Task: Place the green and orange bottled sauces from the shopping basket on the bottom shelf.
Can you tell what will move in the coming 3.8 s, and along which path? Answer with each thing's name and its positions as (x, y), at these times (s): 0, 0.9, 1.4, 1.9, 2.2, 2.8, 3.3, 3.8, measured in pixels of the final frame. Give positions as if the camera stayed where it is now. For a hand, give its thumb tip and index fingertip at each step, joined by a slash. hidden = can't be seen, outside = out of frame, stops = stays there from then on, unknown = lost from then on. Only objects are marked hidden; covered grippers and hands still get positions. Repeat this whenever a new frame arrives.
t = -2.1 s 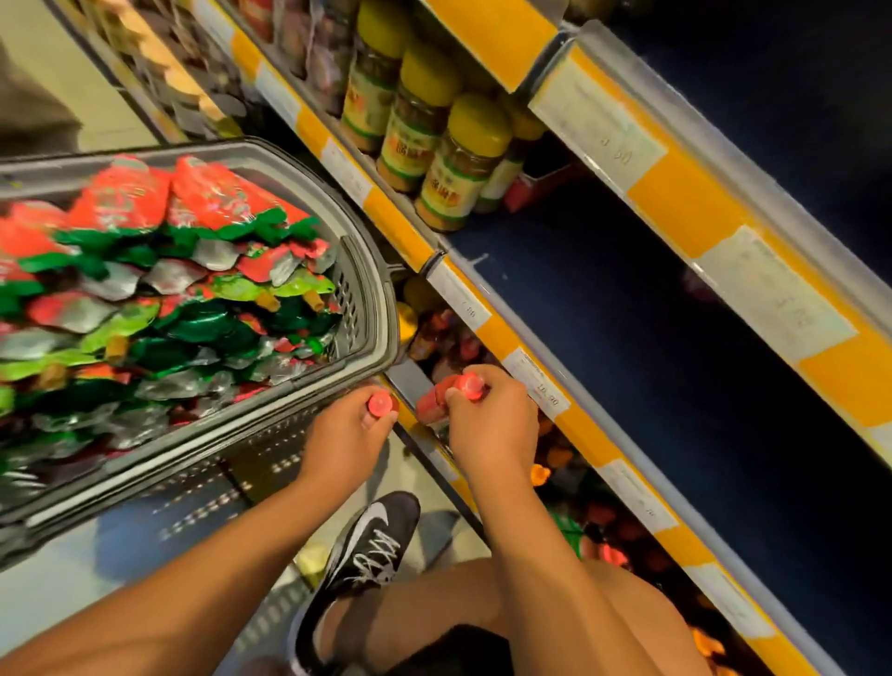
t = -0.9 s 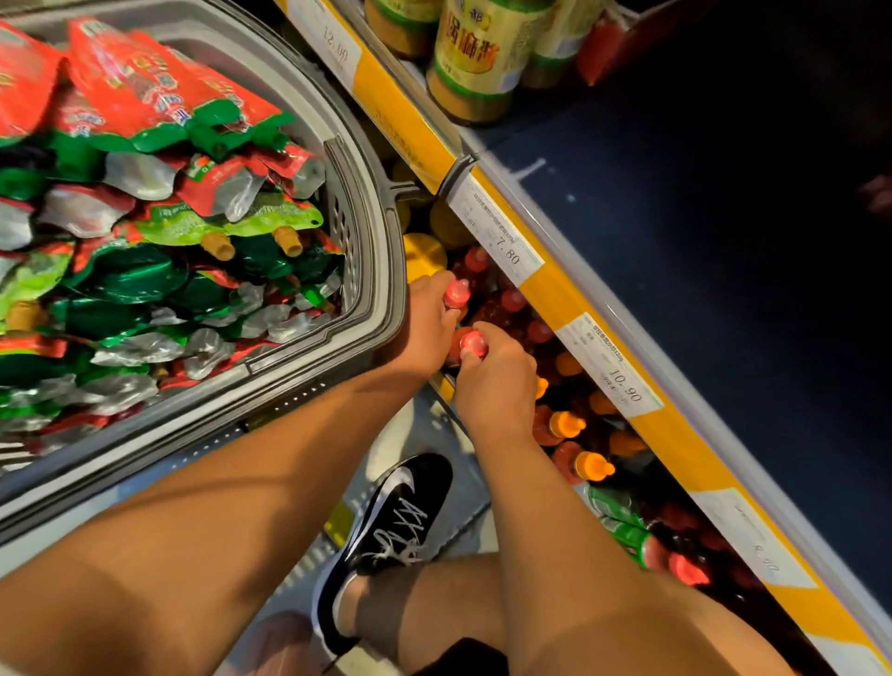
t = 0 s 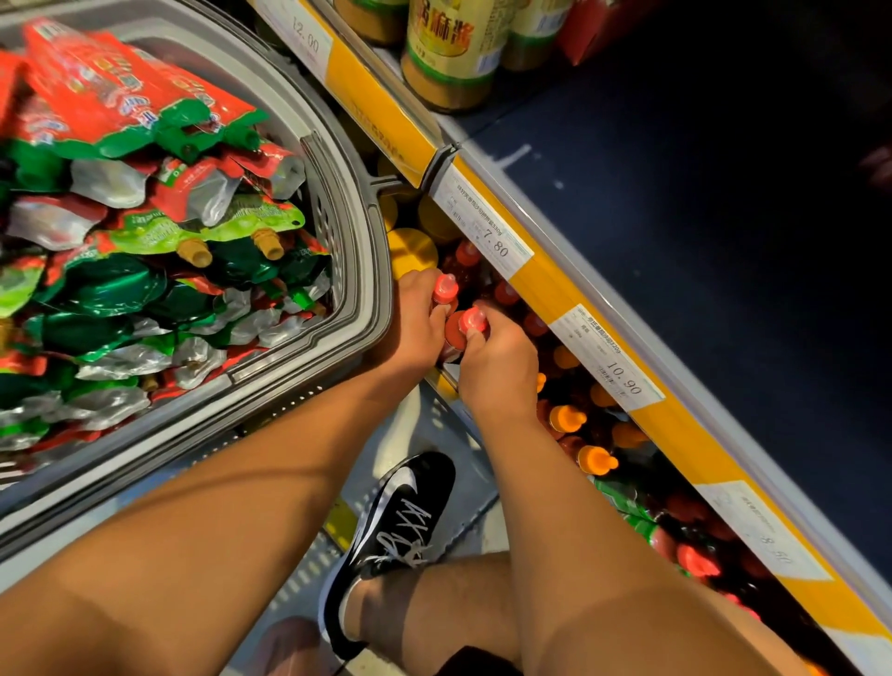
left hand: (441, 306)/(444, 297) (445, 409)/(451, 370) outside/(760, 637) unknown
right hand: (477, 318)/(468, 316) (466, 402)/(498, 359) outside unknown

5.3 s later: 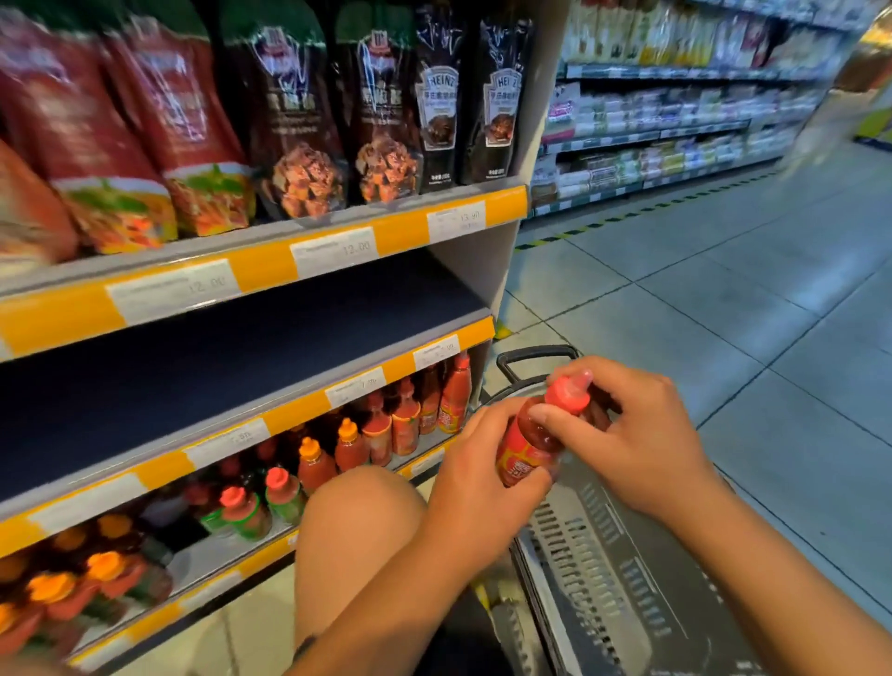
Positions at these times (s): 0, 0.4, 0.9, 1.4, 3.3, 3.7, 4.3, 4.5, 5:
red sauce bottle with pink-red cap: (537, 435) (264, 461) outside outside outside stops
left hand: (553, 466)/(540, 404) (331, 485)/(301, 421) outside outside outside outside (89, 626)/(49, 653) (99, 621)/(58, 649) (82, 631)/(31, 655)
right hand: (536, 408)/(553, 400) (264, 423)/(283, 404) outside outside outside outside (100, 603)/(135, 571) (111, 578)/(150, 565) (118, 576)/(143, 570)

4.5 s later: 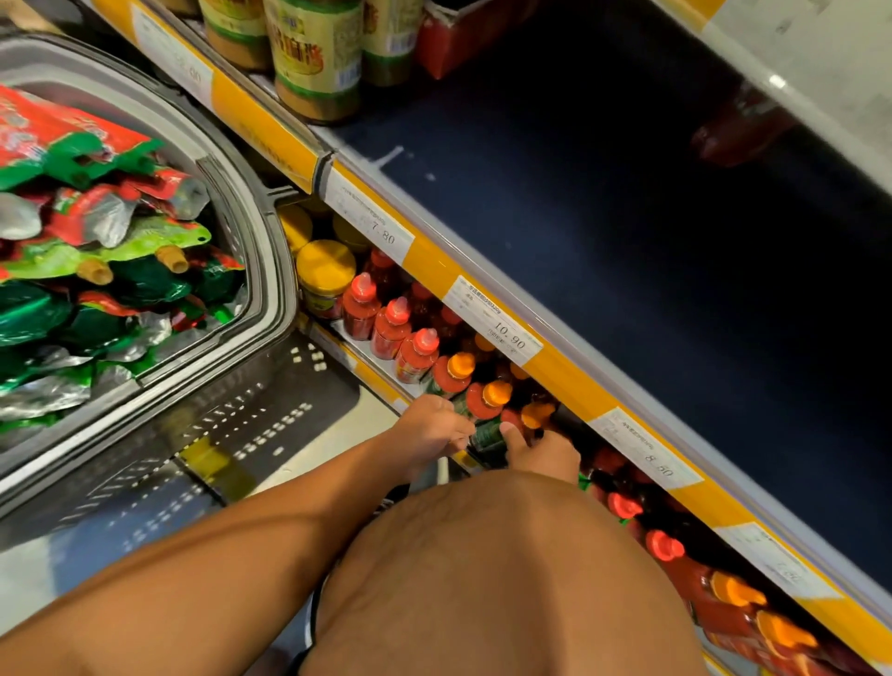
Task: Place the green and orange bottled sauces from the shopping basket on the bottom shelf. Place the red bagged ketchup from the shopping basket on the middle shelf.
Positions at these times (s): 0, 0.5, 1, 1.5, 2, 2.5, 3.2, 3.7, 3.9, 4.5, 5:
sauce bottle with orange cap and green label: (513, 426) (513, 429) hidden hidden hidden (507, 624) hidden hidden hidden hidden hidden
left hand: (467, 435)/(448, 431) (462, 436)/(443, 419) (389, 442)/(405, 405) (229, 410)/(257, 349) outside outside outside outside outside outside unknown
right hand: (503, 423)/(519, 444) (510, 433)/(522, 453) (561, 493)/(576, 458) (603, 522)/(608, 470) outside outside outside outside outside outside outside

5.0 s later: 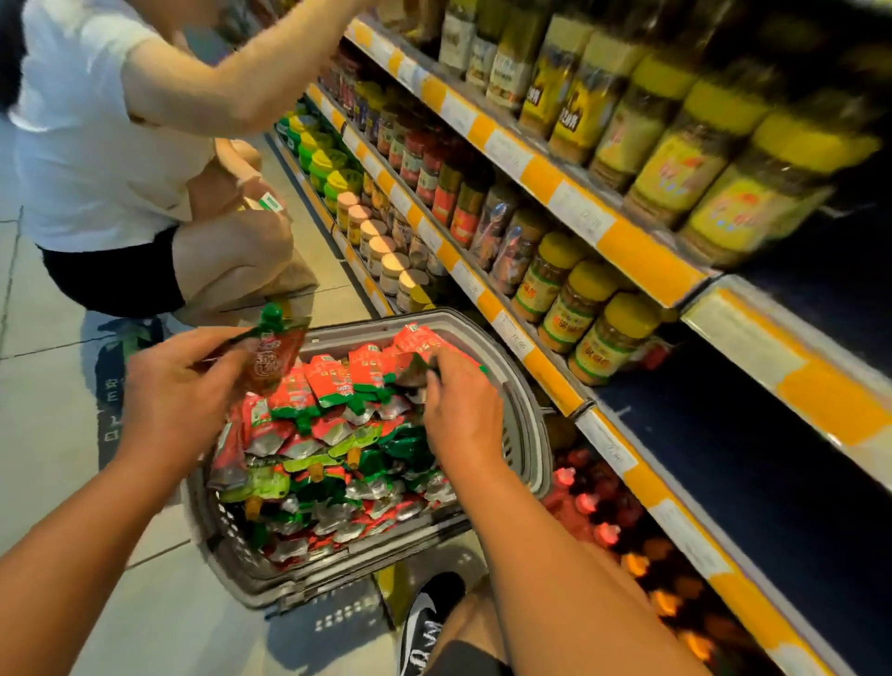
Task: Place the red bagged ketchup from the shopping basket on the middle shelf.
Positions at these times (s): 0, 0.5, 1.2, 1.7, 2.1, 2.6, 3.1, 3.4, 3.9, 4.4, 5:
red ketchup pouch with green spout: (270, 354) (536, 322) outside outside outside outside outside outside outside outside outside
red ketchup pouch with green spout: (408, 367) (627, 435) outside outside outside outside outside outside outside outside outside
left hand: (246, 341)/(247, 324) (514, 272)/(495, 252) outside outside outside outside outside/(888, 235) outside/(889, 221) (881, 253)/(871, 216) (869, 249)/(865, 226) outside
right hand: (432, 372)/(435, 374) (675, 420)/(701, 412) outside outside outside outside outside outside outside outside outside

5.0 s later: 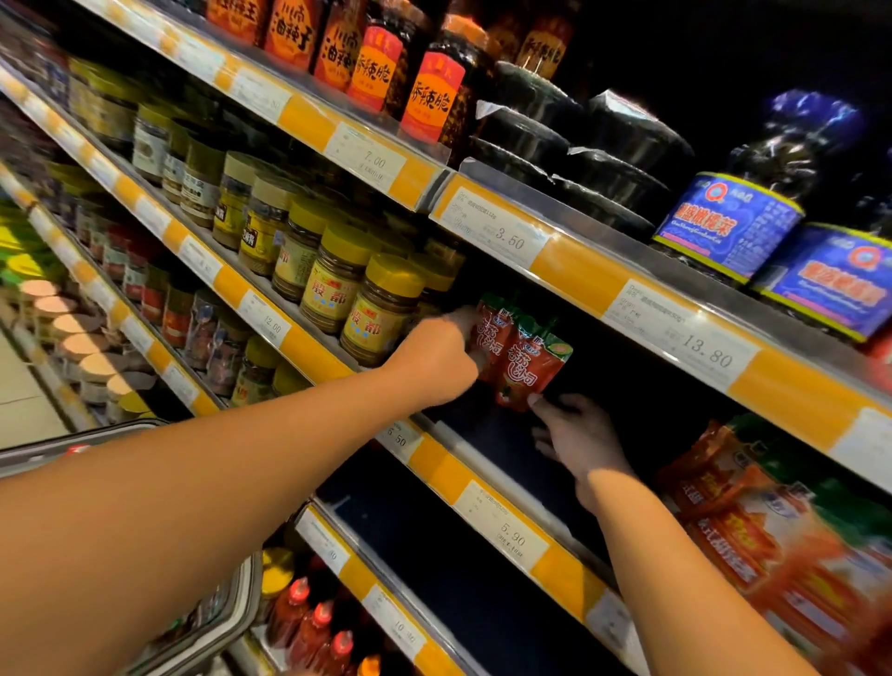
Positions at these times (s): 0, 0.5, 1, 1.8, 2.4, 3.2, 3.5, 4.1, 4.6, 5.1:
red ketchup pouch with green spout: hidden outside outside outside outside (197, 545) (341, 521) (475, 413) (493, 377) (491, 394)
red ketchup pouch with green spout: hidden outside outside outside outside (317, 588) (463, 559) (554, 477) (571, 439) (568, 445)
left hand: (486, 351)/(480, 325) (256, 466)/(271, 425) outside outside outside (171, 464)/(175, 455) (325, 436)/(337, 446) (461, 350)/(467, 357) (488, 323)/(493, 321) (482, 373)/(490, 354)
right hand: (531, 393)/(554, 393) (349, 500)/(372, 445) outside/(45, 539) outside (7, 513)/outside (375, 525)/(391, 516) (522, 494)/(537, 483) (619, 416)/(626, 417) (618, 387)/(639, 380) (574, 424)/(596, 412)

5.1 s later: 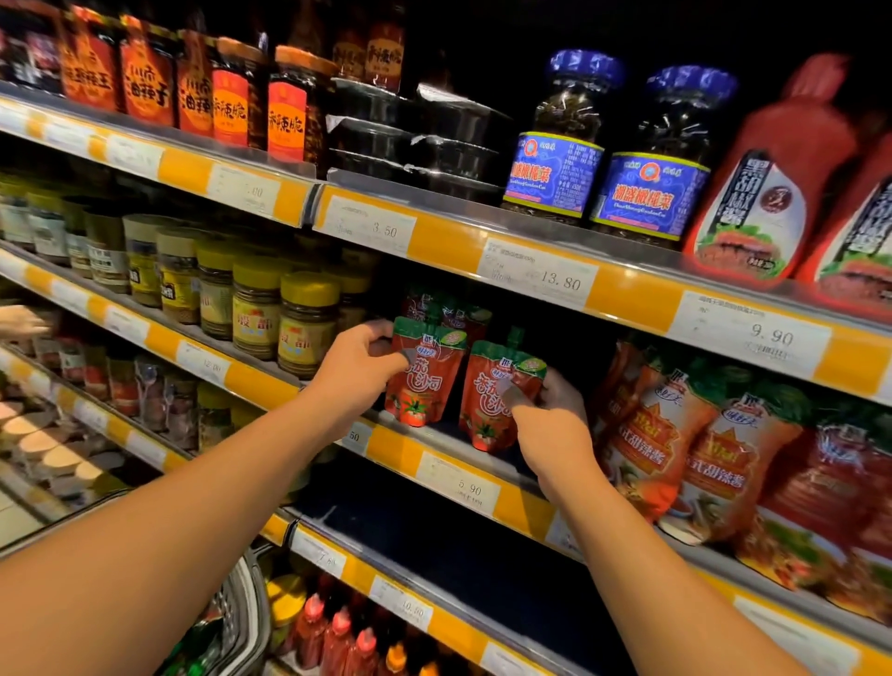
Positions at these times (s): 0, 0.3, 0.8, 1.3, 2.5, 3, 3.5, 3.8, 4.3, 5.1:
red ketchup pouch with green spout: (424, 372) (423, 372) (419, 365) (411, 343) (412, 321) (409, 321) (392, 330) (392, 330) hidden hidden
red ketchup pouch with green spout: (498, 396) (498, 395) (493, 392) (458, 371) (455, 343) (454, 343) (436, 349) (436, 349) hidden hidden
left hand: (410, 355)/(413, 337) (420, 380)/(410, 349) (418, 378)/(409, 349) (401, 360)/(395, 327) (396, 364)/(389, 348) (401, 348)/(385, 336) (284, 391)/(285, 362) (114, 500)/(114, 464) outside outside
right hand: (498, 376)/(511, 360) (489, 403)/(504, 382) (479, 423)/(498, 381) (444, 397)/(462, 370) (440, 374)/(450, 378) (442, 362)/(461, 373) (431, 377)/(440, 378) (238, 495)/(245, 458) outside (102, 619)/(96, 548)

